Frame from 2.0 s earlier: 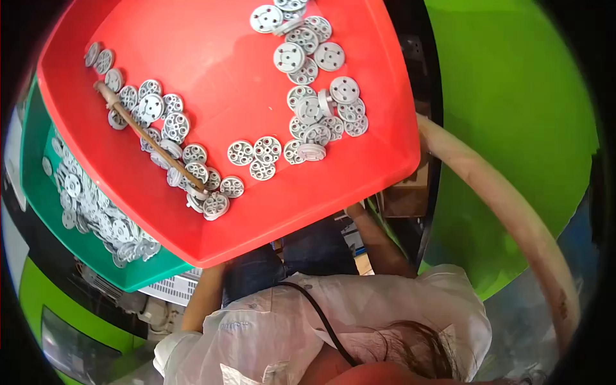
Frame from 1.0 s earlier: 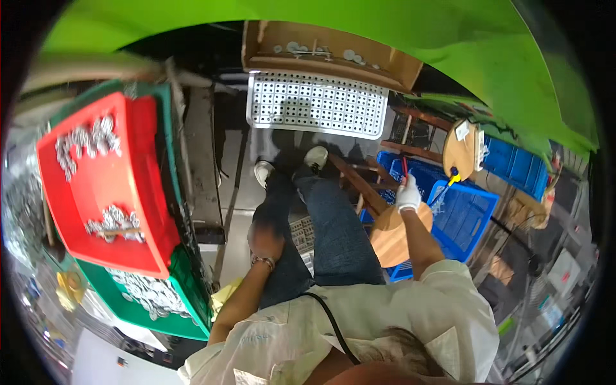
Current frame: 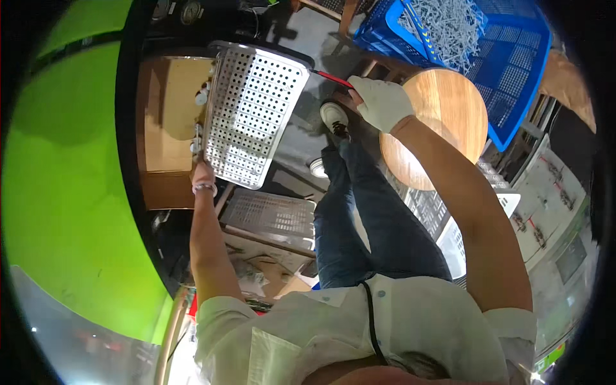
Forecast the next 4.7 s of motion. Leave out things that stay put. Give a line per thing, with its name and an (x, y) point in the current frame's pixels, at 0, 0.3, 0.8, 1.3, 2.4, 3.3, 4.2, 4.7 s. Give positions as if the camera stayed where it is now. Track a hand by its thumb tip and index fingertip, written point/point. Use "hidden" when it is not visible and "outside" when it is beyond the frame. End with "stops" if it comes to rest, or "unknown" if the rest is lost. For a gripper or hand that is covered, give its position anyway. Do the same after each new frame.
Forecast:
red utility knife: (334, 79) (329, 83) (337, 78) (343, 77) (349, 73) (342, 83) (342, 78) (338, 79)
open cardboard box: (175, 125) (176, 128) (177, 135) (177, 142) (177, 142) (175, 146) (185, 128) (189, 128)
white perforated plastic basket: (252, 114) (252, 114) (252, 114) (254, 119) (268, 126) (291, 135) stops
left hand: (205, 159)/(203, 160) (210, 164)/(207, 162) (223, 163)/(213, 154) (274, 144)/(275, 145) (293, 161)/(291, 158) (233, 138)/(220, 139) (223, 163)/(219, 159) (224, 163)/(220, 145)

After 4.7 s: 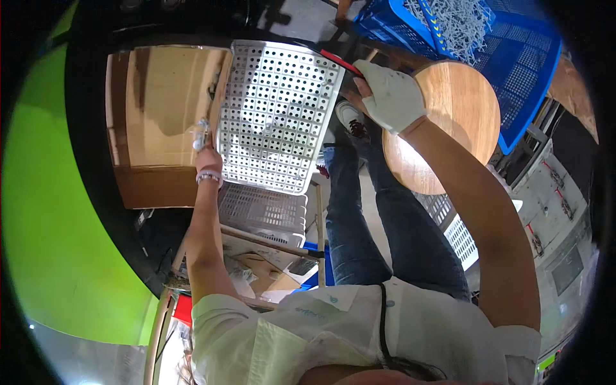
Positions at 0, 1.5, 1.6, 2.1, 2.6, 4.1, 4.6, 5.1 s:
red utility knife: (340, 62) (216, 20) (231, 20) (246, 34) (260, 34) hidden hidden hidden
open cardboard box: (171, 116) (179, 161) (183, 155) (176, 185) (181, 171) (183, 192) (185, 202) (192, 207)
left hand: (212, 152)/(208, 133) (191, 198)/(192, 200) (193, 191)/(197, 196) (199, 203)/(205, 205) (208, 192)/(211, 193) (211, 216)/(215, 212) (216, 226)/(218, 222) (221, 233)/(224, 228)
right hand: (358, 81)/(358, 68) (221, 48)/(233, 25) (233, 36)/(239, 20) (248, 46)/(246, 35) (258, 50)/(256, 39) (288, 56)/(279, 41) (298, 65)/(288, 52) (314, 72)/(304, 57)

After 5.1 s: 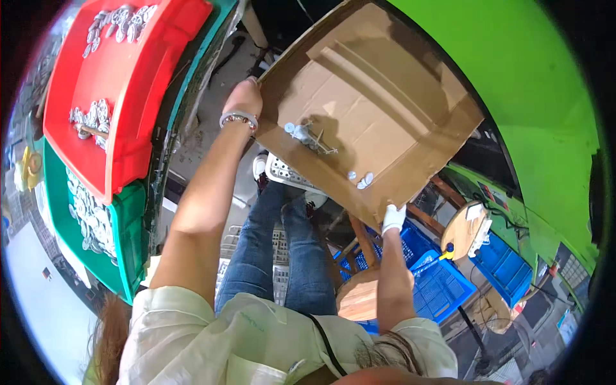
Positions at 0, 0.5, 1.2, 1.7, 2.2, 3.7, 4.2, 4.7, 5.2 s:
red utility knife: hidden hidden hidden (423, 200) (437, 186) (418, 209) (422, 211) (418, 209) (434, 222)
open cardboard box: (364, 106) (366, 114) (363, 117) (376, 114) (365, 99) (353, 113) (357, 112) (368, 105) (356, 114)
left hand: (255, 88)/(255, 91) (249, 90)/(249, 94) (276, 60)/(270, 59) (283, 75)/(274, 75) (286, 77)/(281, 83) (267, 98)/(267, 99) (262, 97)/(259, 98) (260, 100)/(250, 101) (264, 117)/(263, 110)
right hand: (391, 200)/(400, 193) (384, 203)/(393, 196) (413, 181)/(418, 179) (409, 203)/(416, 192) (417, 190)/(422, 181) (403, 209)/(408, 200) (403, 211)/(409, 205) (399, 210)/(402, 202) (412, 222)/(417, 216)

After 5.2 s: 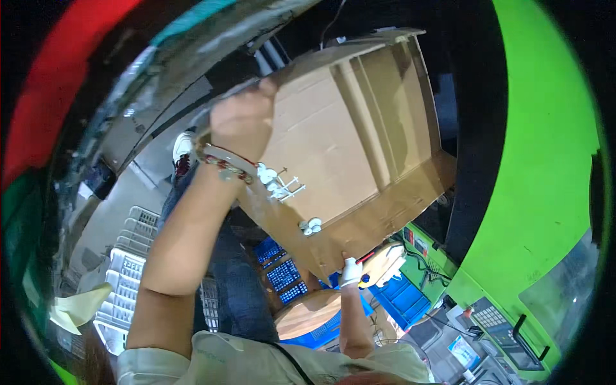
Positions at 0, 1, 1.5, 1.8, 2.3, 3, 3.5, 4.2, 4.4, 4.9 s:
red utility knife: (365, 258) (349, 255) (331, 306) (342, 264) (318, 234) (329, 264) (346, 269) (327, 261) (321, 234) (317, 164)
open cardboard box: (342, 140) (327, 158) (306, 117) (309, 110) (314, 144) (318, 173) (310, 179) (298, 169) (301, 167) (296, 177)
left hand: (261, 104)/(263, 94) (227, 89)/(219, 85) (217, 73)/(204, 59) (218, 75)/(198, 70) (216, 78)/(194, 74) (222, 106)/(196, 104) (200, 184)/(192, 181) (201, 168)/(191, 147) (256, 96)/(245, 70) (251, 100)/(245, 94)
right hand: (343, 254)/(347, 249) (338, 251)/(332, 252) (327, 304)/(324, 307) (338, 259)/(334, 262) (310, 240)/(315, 236) (312, 263)/(315, 258) (333, 275)/(336, 272) (319, 267)/(319, 265) (316, 246)/(317, 239) (311, 179)/(313, 171)

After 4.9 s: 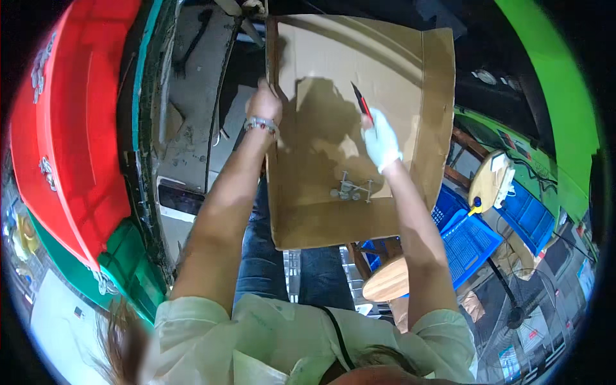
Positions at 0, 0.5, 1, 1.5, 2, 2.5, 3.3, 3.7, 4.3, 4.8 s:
red utility knife: (363, 104) (297, 33) (315, 15) hidden hidden hidden hidden (297, 12) (290, 36) (293, 60)
open cardboard box: (354, 125) (360, 121) (364, 123) (365, 112) (363, 111) (361, 110) (358, 109) (360, 113) (357, 115) (356, 120)
left hand: (272, 85)/(266, 83) (281, 90)/(275, 81) (293, 69)/(286, 69) (299, 70)/(292, 68) (295, 69)/(291, 72) (297, 91)/(289, 72) (292, 146)/(281, 125) (288, 149)/(279, 124) (290, 147)/(280, 128) (292, 146)/(281, 131)
right hand: (363, 121)/(364, 113) (308, 43)/(301, 31) (324, 24)/(321, 14) outside outside outside outside (298, 4)/(312, 10) (298, 36)/(314, 40) (298, 62)/(312, 64)

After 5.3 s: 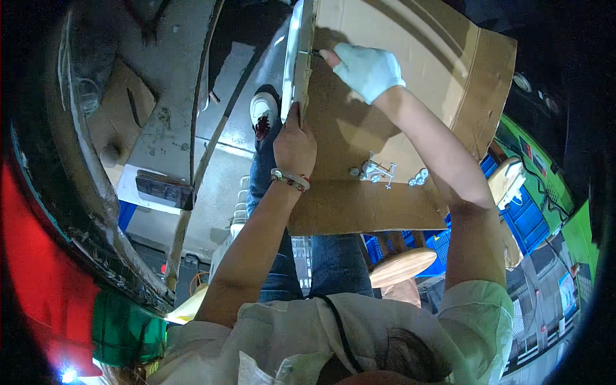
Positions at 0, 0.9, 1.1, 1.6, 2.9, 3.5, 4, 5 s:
red utility knife: (319, 53) (307, 79) (309, 80) (300, 82) (315, 192) (378, 166) (414, 188) outside
open cardboard box: (395, 106) (389, 114) (391, 122) (379, 135) (380, 135) (380, 135) (387, 114) (376, 87)
narrow cardboard strip: hidden hidden hidden hidden (273, 92) (208, 140) (124, 127) (124, 127)
left hand: (304, 121)/(296, 106) (296, 160)/(288, 149) (300, 135)/(271, 118) outside outside (215, 92)/(221, 88) (243, 45)/(200, 41) (278, 41)/(269, 38)
right hand: (326, 55)/(342, 60) (315, 81)/(334, 85) (316, 81)/(335, 85) (316, 79)/(331, 84) (322, 196)/(333, 194) (368, 173)/(366, 172) (407, 188)/(406, 185) outside

